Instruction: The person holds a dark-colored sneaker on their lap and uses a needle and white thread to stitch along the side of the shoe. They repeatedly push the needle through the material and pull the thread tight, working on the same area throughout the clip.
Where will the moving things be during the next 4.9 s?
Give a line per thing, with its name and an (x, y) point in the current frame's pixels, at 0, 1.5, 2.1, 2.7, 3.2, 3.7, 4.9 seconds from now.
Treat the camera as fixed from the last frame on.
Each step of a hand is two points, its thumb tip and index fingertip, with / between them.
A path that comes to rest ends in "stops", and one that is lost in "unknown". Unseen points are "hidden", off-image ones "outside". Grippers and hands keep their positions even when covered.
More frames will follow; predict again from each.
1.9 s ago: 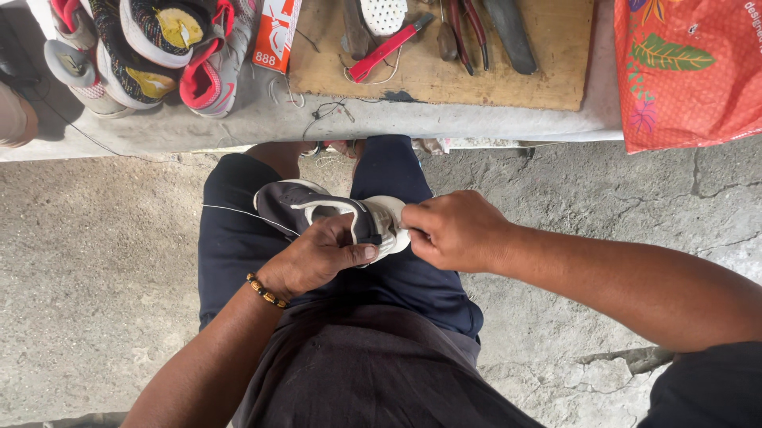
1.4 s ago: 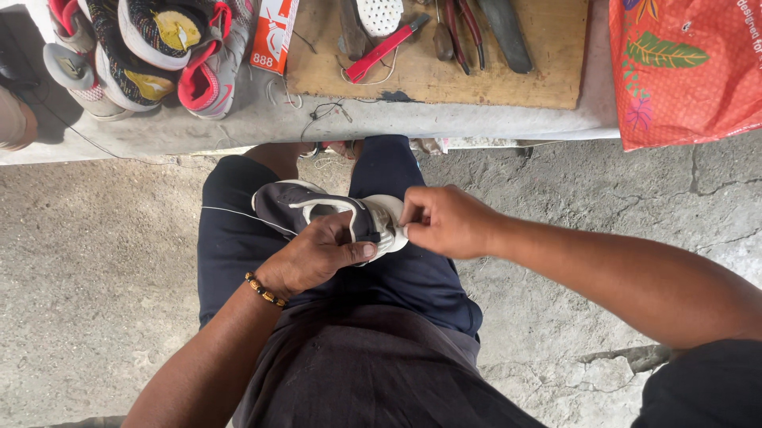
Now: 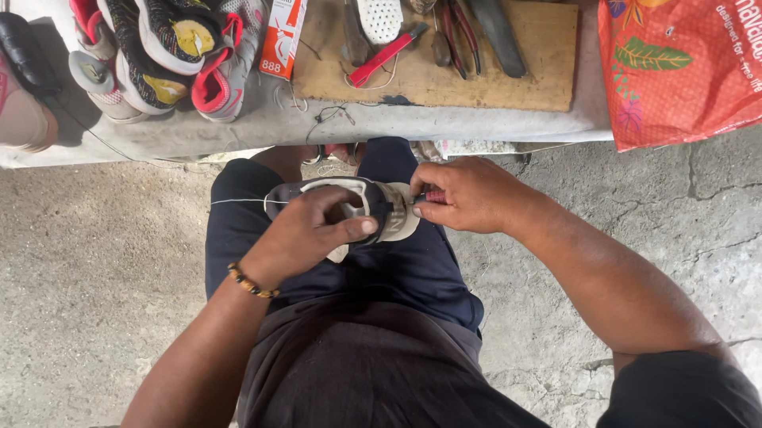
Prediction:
red-handled stitching awl: (429, 197) (434, 200) (425, 204) (425, 200) (432, 205) (483, 188) (441, 202)
white thread: (248, 201) (225, 220) (239, 246) (262, 229) (265, 226) (442, 193) (335, 214)
left hand: (379, 224)/(368, 205) (304, 207)/(289, 190) (353, 220)/(364, 211) (377, 219)/(383, 219) (373, 211)/(372, 214) (367, 211)/(367, 224) (297, 209)/(290, 194)
right hand: (423, 212)/(420, 199) (421, 208)/(418, 196) (420, 212)/(427, 200) (415, 213)/(430, 197) (408, 222)/(422, 210) (481, 175)/(476, 193) (432, 210)/(425, 194)

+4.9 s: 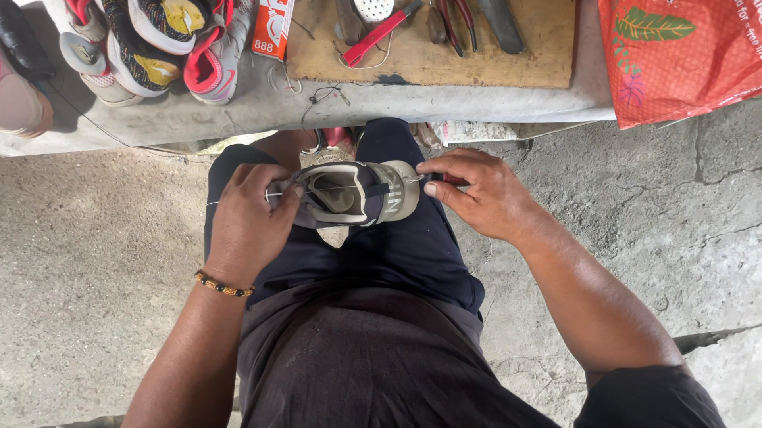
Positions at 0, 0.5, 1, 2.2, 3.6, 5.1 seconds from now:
dark sneaker with white sole: (348, 195) (365, 197) (365, 197) (365, 197) (365, 197) (353, 189)
red-handled stitching awl: (436, 177) (460, 184) (532, 209) (646, 184) (465, 184) (442, 177)
white thread: (327, 188) (429, 180) (491, 177) (638, 78) (432, 175) (328, 190)
left hand: (292, 188)/(284, 174) (338, 182)/(333, 168) (447, 166)/(452, 161) (419, 160)/(429, 151) (313, 180)/(300, 202) (310, 189)/(293, 198)
right hand: (427, 186)/(420, 170) (453, 191)/(440, 185) (529, 215)/(498, 196) (606, 168)/(591, 152) (444, 178)/(437, 156) (404, 191)/(429, 181)

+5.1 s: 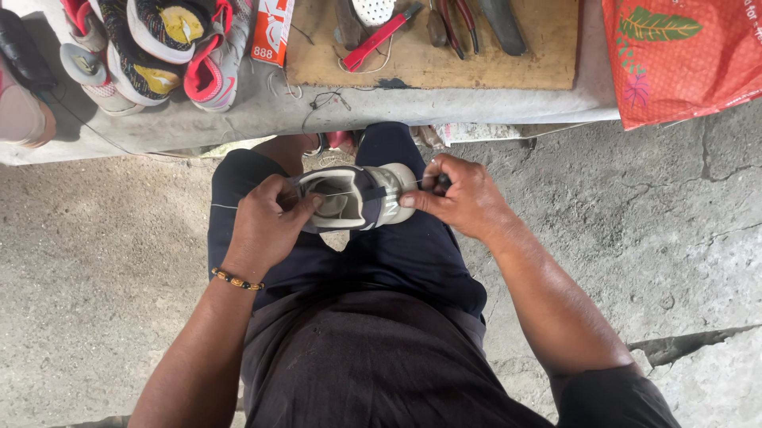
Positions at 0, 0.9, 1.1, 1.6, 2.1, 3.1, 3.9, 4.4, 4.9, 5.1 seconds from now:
dark sneaker with white sole: (351, 197) (350, 205) (357, 205) (357, 203) (359, 200) (358, 200) (354, 206) (353, 203) (347, 210) (337, 205)
red-handled stitching awl: (442, 182) (453, 183) (461, 179) (465, 177) (468, 174) (466, 175) (460, 178) (460, 179) (465, 179) (493, 171)
white thread: (327, 196) (283, 179) (278, 175) (279, 175) (287, 188) (266, 163) (213, 160) (261, 190) (247, 207) (445, 160)
left hand: (310, 196)/(293, 204) (197, 196)/(189, 200) (141, 191)/(143, 202) (133, 192)/(156, 201) (133, 211)/(157, 222) (64, 159)/(95, 192) outside (58, 146)/(48, 185) (366, 208)/(358, 197) (402, 213)/(383, 205)
right hand: (403, 197)/(428, 186) (428, 194)/(429, 158) (436, 187)/(439, 153) (440, 185)/(444, 151) (443, 180)/(447, 147) (443, 180)/(442, 150) (437, 184)/(436, 153) (436, 183)/(435, 153) (431, 181)/(434, 155) (471, 162)/(485, 149)

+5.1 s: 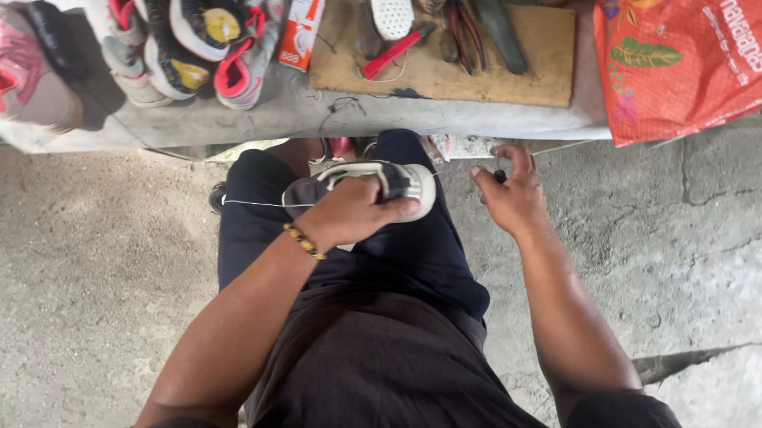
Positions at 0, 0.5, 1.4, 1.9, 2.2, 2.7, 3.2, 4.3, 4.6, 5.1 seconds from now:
red-handled stitching awl: (499, 177) (446, 196) (446, 197) (445, 195) (434, 189) (441, 186) (436, 193) (422, 203) (420, 200) (417, 195)
white thread: (452, 168) (250, 201) stops
left hand: (418, 208)/(397, 203) (395, 196)/(395, 200) (388, 208)/(396, 195) (393, 207)/(397, 197) (395, 207)/(395, 199) (398, 209)/(397, 203) (379, 223)/(379, 219) (391, 217)/(392, 214) stops
right hand: (479, 168)/(491, 157) (439, 196)/(426, 177) (440, 196)/(425, 181) (439, 189)/(424, 181) (435, 186)/(424, 185) (443, 191)/(427, 188) (435, 200)/(428, 198) (428, 204)/(424, 202) (426, 207)/(421, 203) (423, 203)/(414, 198)

